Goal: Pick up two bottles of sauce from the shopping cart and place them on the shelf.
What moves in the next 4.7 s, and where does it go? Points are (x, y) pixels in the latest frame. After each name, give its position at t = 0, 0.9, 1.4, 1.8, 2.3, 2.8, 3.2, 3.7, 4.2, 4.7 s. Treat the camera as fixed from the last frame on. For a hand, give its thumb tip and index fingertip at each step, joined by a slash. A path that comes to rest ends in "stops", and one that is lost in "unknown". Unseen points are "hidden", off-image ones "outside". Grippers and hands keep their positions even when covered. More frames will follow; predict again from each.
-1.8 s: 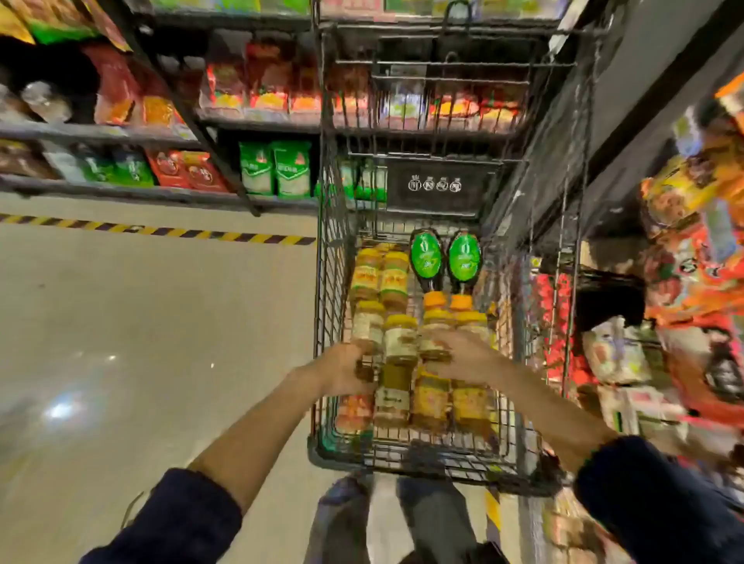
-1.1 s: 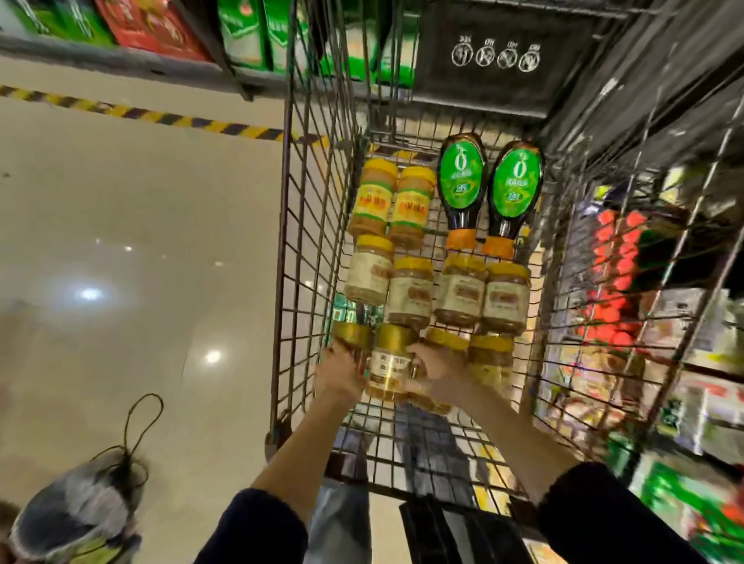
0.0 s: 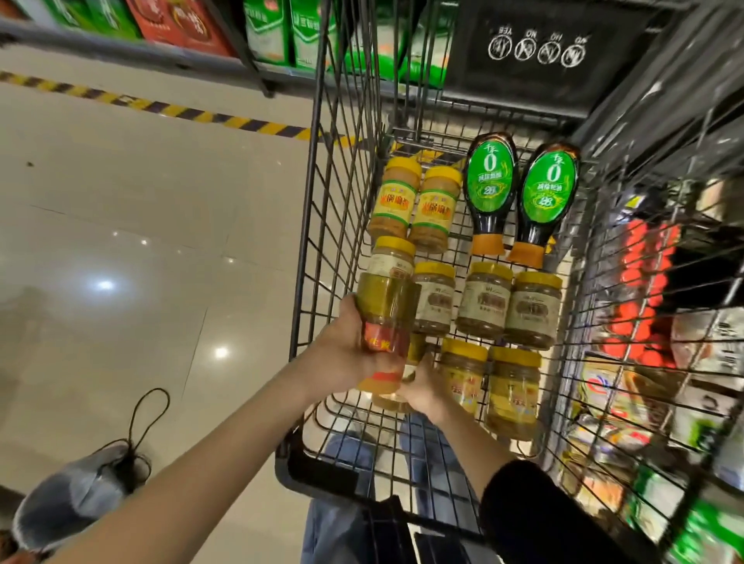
gold-lidded jar with white label: (407, 363) (485, 346) hidden hidden hidden hidden hidden hidden hidden hidden
left hand: (416, 368)/(381, 299) (414, 387)/(421, 252) unknown
right hand: (383, 384)/(418, 352) (457, 389)/(491, 338) unknown

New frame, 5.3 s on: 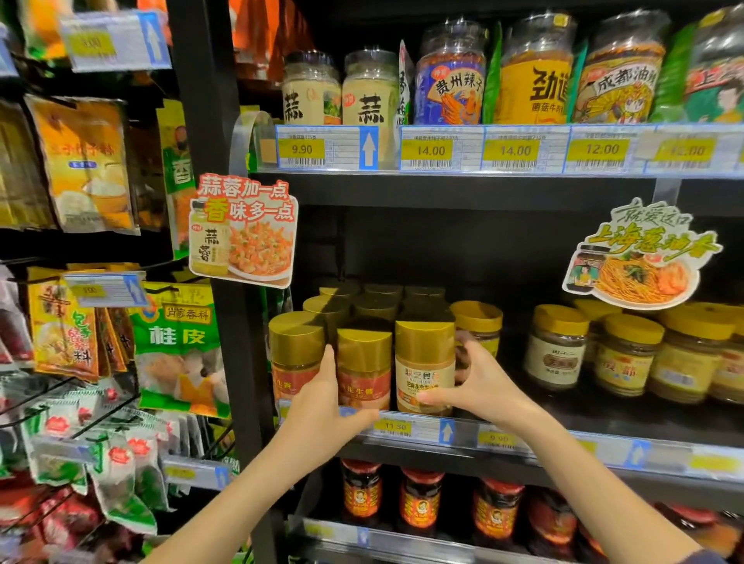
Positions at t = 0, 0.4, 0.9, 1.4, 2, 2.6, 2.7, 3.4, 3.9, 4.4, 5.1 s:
left hand: (380, 406)/(329, 334) (358, 447)/(316, 352) (352, 461)/(334, 364) (292, 558)/(311, 459) outside unknown
right hand: (415, 398)/(435, 332) (410, 405)/(428, 344) (410, 410)/(423, 360) (463, 503)/(467, 413) outside outside outside outside outside outside outside

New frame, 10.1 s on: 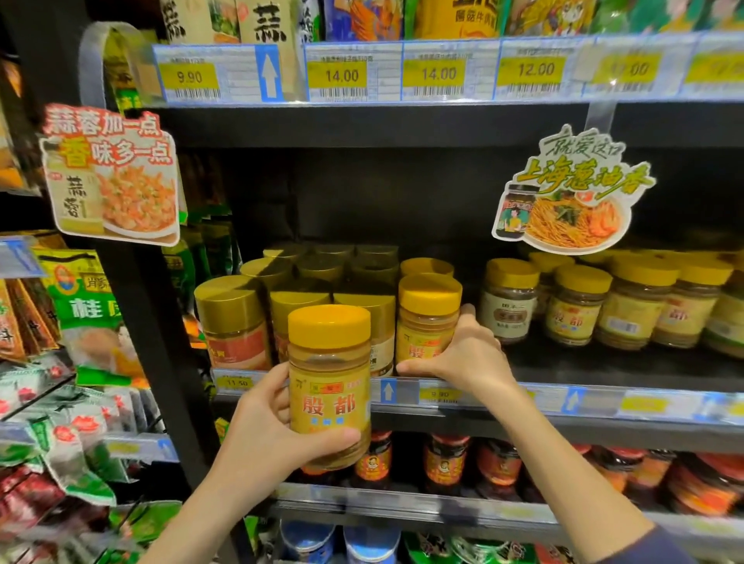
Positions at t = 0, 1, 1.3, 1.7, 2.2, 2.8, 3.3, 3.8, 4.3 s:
yellow-lidded jar with yellow label: (330, 386) (491, 347) (515, 311) (499, 325) (490, 331) (489, 327) (489, 327) hidden hidden
left hand: (358, 447)/(332, 368) (533, 409)/(497, 327) (472, 416)/(435, 316) (387, 433)/(373, 361) (383, 425)/(369, 364) (321, 435)/(333, 370) outside unknown
right hand: (393, 366)/(451, 312) (496, 352)/(500, 260) (519, 307)/(522, 223) (500, 335)/(511, 265) (485, 349)/(490, 287) (532, 372)/(546, 323) outside/(154, 535) outside outside

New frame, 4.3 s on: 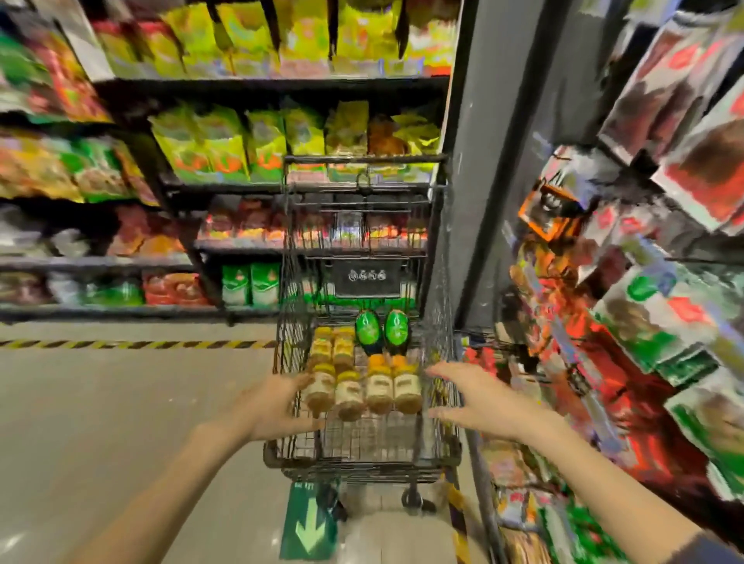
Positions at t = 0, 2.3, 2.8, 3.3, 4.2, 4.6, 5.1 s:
yellow-lidded sesame paste jar with cream label: (321, 388) (318, 327) (308, 324) (318, 302) outside hidden hidden
yellow-lidded sesame paste jar with cream label: (349, 395) hidden hidden (358, 333) outside hidden hidden
left hand: (336, 417)/(316, 374) (324, 329)/(323, 325) (315, 324)/(315, 322) (333, 317)/(325, 308) outside unknown
right hand: (421, 409)/(421, 363) (345, 400)/(348, 399) (332, 397)/(339, 401) (350, 341)/(362, 323) outside unknown

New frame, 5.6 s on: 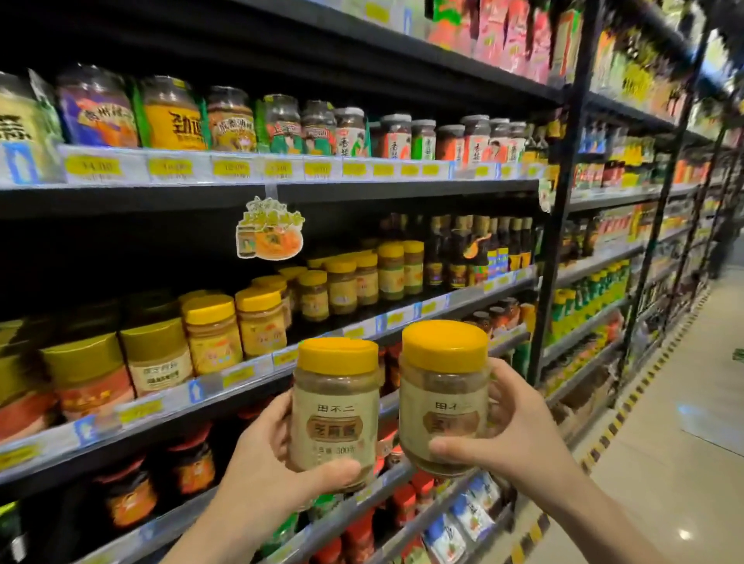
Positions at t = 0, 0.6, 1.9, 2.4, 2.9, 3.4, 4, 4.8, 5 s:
yellow-lidded sesame paste jar with cream label: (335, 415) (293, 322) (287, 325) (317, 313) (374, 293) (373, 272) (344, 300) (337, 306) (338, 304)
yellow-lidded sesame paste jar with cream label: (443, 398) (365, 291) (307, 309) (333, 295) stops
left hand: (365, 502)/(330, 384) (314, 357)/(286, 310) (322, 344)/(272, 317) (350, 329)/(300, 305) (394, 315)/(361, 287) (385, 306)/(354, 274) (340, 357)/(312, 325) (333, 363)/(307, 330) (331, 366)/(306, 331)
right hand: (431, 459)/(445, 364) (354, 326)/(363, 284) (305, 340)/(295, 314) (340, 280)/(317, 260) (380, 278)/(353, 264) (377, 261)/(351, 241) (342, 298)/(326, 270) (337, 305)/(317, 274) (339, 304)/(320, 272)

